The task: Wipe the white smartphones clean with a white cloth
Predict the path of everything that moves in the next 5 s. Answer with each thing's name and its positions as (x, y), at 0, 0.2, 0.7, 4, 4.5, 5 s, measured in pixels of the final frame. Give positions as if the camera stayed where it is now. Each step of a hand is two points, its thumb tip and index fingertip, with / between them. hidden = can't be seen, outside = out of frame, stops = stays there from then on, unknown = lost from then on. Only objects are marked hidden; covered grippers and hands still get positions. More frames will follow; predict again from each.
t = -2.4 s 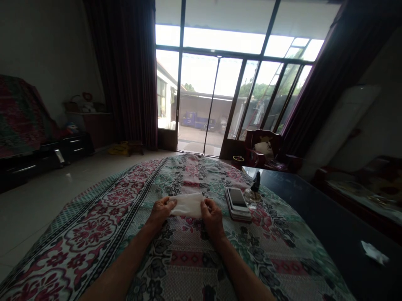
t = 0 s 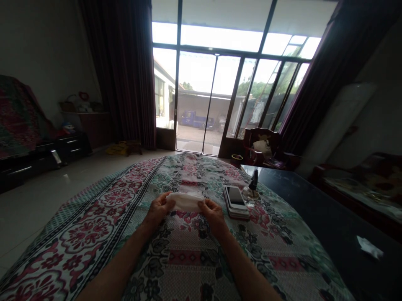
white cloth: (186, 202) (185, 202) (188, 205) (188, 216) stops
small white smartphone: (236, 196) (236, 196) (236, 196) (236, 197) (227, 188) (148, 196)
stack of large white smartphones: (237, 208) (237, 208) (237, 208) (235, 205) (227, 199) (145, 207)
right hand: (200, 201)/(198, 205) (200, 201)/(197, 203) (203, 201)/(204, 197) (243, 201)/(237, 205) (234, 196)/(231, 198) (158, 199)/(157, 202)

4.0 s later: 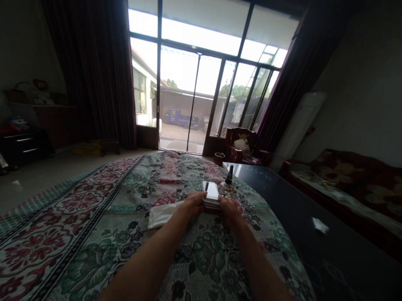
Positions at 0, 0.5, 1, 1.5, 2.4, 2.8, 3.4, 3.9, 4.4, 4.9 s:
small white smartphone: (212, 191) (203, 184) (112, 199) (72, 207) (72, 208) (72, 207) (78, 206) stops
stack of large white smartphones: (211, 200) (203, 194) (106, 212) (62, 219) (62, 220) (64, 220) (73, 217) (72, 213) stops
right hand: (219, 195)/(214, 200) (210, 191)/(208, 193) (130, 200)/(129, 204) (87, 215)/(93, 216) (75, 234)/(96, 208) (79, 238)/(98, 207) (84, 241)/(100, 205) (80, 241)/(95, 204) (87, 244)/(93, 216) (179, 211)/(176, 207)

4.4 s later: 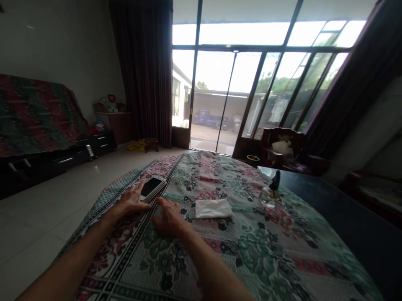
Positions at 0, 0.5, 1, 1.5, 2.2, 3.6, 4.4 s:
white cloth: (213, 209) (212, 209) (208, 210) (218, 208) (212, 218) (213, 207) (213, 206)
left hand: (148, 205)/(144, 182) (154, 197)/(150, 179) (198, 207)/(197, 201) (203, 207)/(205, 208) (216, 209)/(216, 212) (211, 204)/(209, 190) (205, 209)/(209, 195)
right hand: (155, 219)/(157, 198) (222, 208)/(218, 204) (219, 211)/(217, 205) (227, 205)/(226, 195) (223, 202)/(222, 194) (218, 212)/(217, 195) (225, 201)/(221, 197)

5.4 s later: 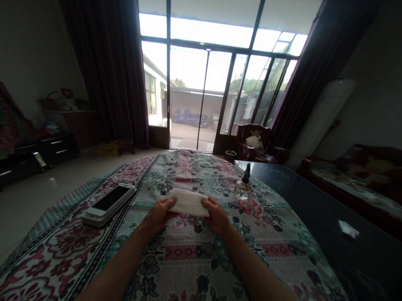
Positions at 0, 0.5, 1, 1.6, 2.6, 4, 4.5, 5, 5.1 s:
white cloth: (188, 202) (190, 202) (182, 196) (182, 196) (177, 191) (176, 201) (176, 202) (171, 196) (171, 194)
clear spray bottle with black nozzle: (243, 186) (243, 186) (243, 186) (244, 187) (211, 208) (204, 233) (203, 237) (206, 239) (206, 239)
left hand: (177, 198)/(178, 198) (179, 200)/(180, 199) (171, 198)/(172, 195) (171, 198)/(172, 196) (169, 196)/(168, 191) (169, 192)/(175, 188) (170, 192)/(174, 187) (163, 187)/(166, 182) (162, 187)/(165, 183)

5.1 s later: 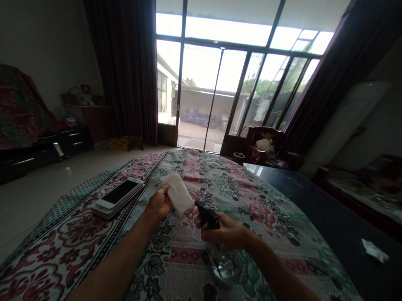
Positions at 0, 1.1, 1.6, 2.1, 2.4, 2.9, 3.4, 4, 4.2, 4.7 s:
white cloth: (179, 193) (184, 193) (180, 193) (175, 197) (184, 210) (183, 210) (183, 210) (182, 211) (181, 204) (214, 206)
small white smartphone: (120, 191) (120, 191) (120, 191) (120, 191) (120, 191) (120, 191) (122, 191) (121, 191) (128, 193) (186, 209)
clear spray bottle with black nozzle: (218, 247) (231, 229) (269, 198) (267, 200) stops
left hand: (170, 185)/(174, 180) (174, 184)/(180, 179) (170, 188)/(174, 179) (167, 189)/(170, 183) (183, 194)/(185, 196) (171, 190)/(171, 195) (126, 200)/(118, 192) (122, 200)/(114, 186) (130, 204)/(127, 187) (187, 221)/(182, 202)
right hand: (202, 237)/(199, 227) (216, 216)/(214, 214) (259, 188)/(270, 180) (262, 208)/(263, 198) (263, 208)/(263, 199) unknown

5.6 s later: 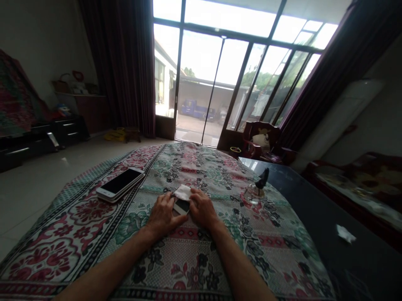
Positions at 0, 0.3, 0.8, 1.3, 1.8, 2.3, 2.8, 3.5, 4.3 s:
white cloth: (184, 193) (183, 192) (181, 201) (186, 183) (183, 193) (183, 196) (186, 182) (184, 203) (186, 187)
small white smartphone: (182, 204) (181, 204) (188, 199) (186, 199) (185, 204) (188, 196) (188, 199) (191, 194) (187, 201)
left hand: (185, 215)/(178, 197) (185, 214)/(179, 203) (183, 209)/(175, 206) (189, 214)/(178, 206) (179, 210)/(179, 210) (180, 210)/(179, 207) (182, 210)/(180, 209) (181, 210)/(179, 210) (178, 209)/(179, 212)
right hand: (191, 200)/(187, 197) (189, 203)/(185, 196) (183, 208)/(179, 204) (190, 187)/(186, 184) (188, 201)/(184, 196) (188, 205)/(183, 200) (190, 189)/(185, 186) (191, 213)/(183, 208) (190, 194)/(185, 191)

